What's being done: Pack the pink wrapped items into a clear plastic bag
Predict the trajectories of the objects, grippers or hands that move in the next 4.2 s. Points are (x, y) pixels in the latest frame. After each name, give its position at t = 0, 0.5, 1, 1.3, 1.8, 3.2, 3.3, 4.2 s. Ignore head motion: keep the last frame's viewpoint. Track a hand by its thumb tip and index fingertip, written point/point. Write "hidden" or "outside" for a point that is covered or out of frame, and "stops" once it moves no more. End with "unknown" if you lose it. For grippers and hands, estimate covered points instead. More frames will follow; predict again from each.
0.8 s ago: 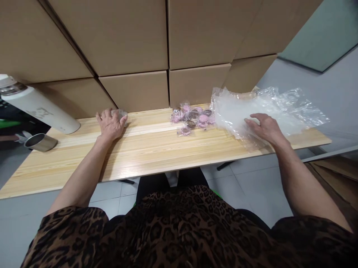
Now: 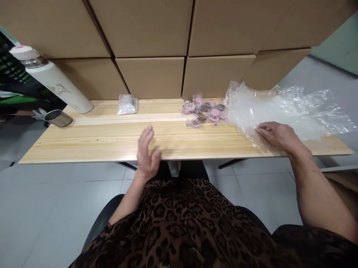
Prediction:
clear plastic bag: (263, 123) (263, 120) (194, 132) (179, 137) (176, 136) (157, 137) stops
pink wrapped item: (215, 115) (215, 115) (215, 115) (215, 115) hidden (222, 113) (224, 114) (179, 152)
left hand: (158, 154)/(152, 132) (170, 170)/(165, 153) (180, 146)/(177, 131) (152, 145)/(148, 136) (136, 146)/(129, 138) (158, 144)/(154, 134) (167, 146)/(163, 132) (174, 151)/(179, 142)
right hand: (259, 131)/(257, 132) (279, 120)/(274, 115) (190, 145)/(187, 143) (190, 150)/(187, 147) (222, 147)/(224, 145) (218, 116)/(217, 108) (225, 114)/(227, 108) (180, 155)/(189, 150)

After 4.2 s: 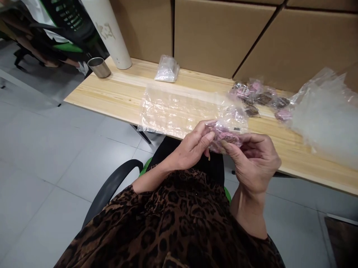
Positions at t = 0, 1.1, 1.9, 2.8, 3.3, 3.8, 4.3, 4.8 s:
clear plastic bag: (187, 113) (187, 113) (204, 120) (213, 132) (218, 132) (220, 132) (233, 132) (227, 123)
pink wrapped item: (222, 137) (220, 138) (264, 138) (197, 113) (201, 116) (207, 118) (210, 113) (220, 107)
left hand: (220, 133)/(223, 125) (215, 149)/(221, 131) (228, 158)/(221, 144) (182, 107)/(175, 114) (202, 112)/(196, 111) (209, 115)/(198, 104) (217, 116)/(202, 108) (222, 109)/(214, 110)
right hand: (221, 141)/(235, 139) (214, 147)/(214, 133) (264, 133)/(267, 133) (192, 110)/(203, 112) (189, 104)/(202, 111) unknown

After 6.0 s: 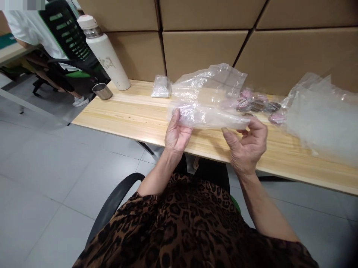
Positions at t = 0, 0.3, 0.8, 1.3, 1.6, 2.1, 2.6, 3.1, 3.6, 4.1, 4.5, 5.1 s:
clear plastic bag: (208, 98) (215, 104) (210, 123) (207, 127) (207, 131) (219, 141) (236, 135) (208, 147) (201, 136) (202, 126) (215, 128) (201, 132)
pink wrapped item: (187, 115) (192, 118) (193, 122) (190, 128) (190, 129) (197, 132) (205, 134) hidden hidden hidden (203, 111) (192, 111)
left hand: (178, 111)/(175, 102) (182, 114)/(180, 109) (187, 120)/(185, 112) (185, 119)/(181, 111) (186, 116)/(185, 111) (191, 122)/(190, 114) (206, 129)/(204, 127) (195, 116)/(208, 122) (191, 118)/(190, 116) (196, 116)/(194, 106) (199, 118)/(191, 108) (199, 110)/(198, 108)
right hand: (221, 131)/(236, 122) (225, 137)/(227, 138) (241, 136)/(242, 136) (235, 148)/(223, 149) (232, 158)/(221, 155) (266, 133)/(259, 131) (290, 125)/(249, 123) (217, 165)/(207, 152) (225, 160)/(220, 146) (208, 142)/(200, 123) (217, 138)/(213, 127) (207, 141)/(205, 133)

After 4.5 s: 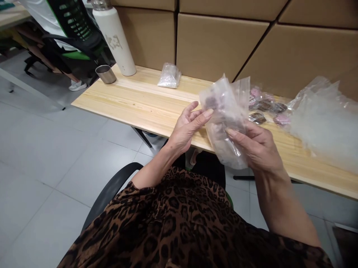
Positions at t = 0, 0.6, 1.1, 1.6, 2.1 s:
clear plastic bag: (225, 121) (210, 124) (210, 123) (210, 106) (228, 147)
pink wrapped item: (215, 102) (202, 101) (207, 99) (207, 86) hidden
left hand: (212, 107)/(201, 99) (211, 100)/(208, 99) (219, 99)/(212, 94) (219, 71)/(216, 66) (236, 156)/(231, 137)
right hand: (226, 131)/(223, 120) (216, 133)/(213, 126) (215, 125)/(216, 129) (213, 135)/(217, 126) (231, 124)/(216, 134)

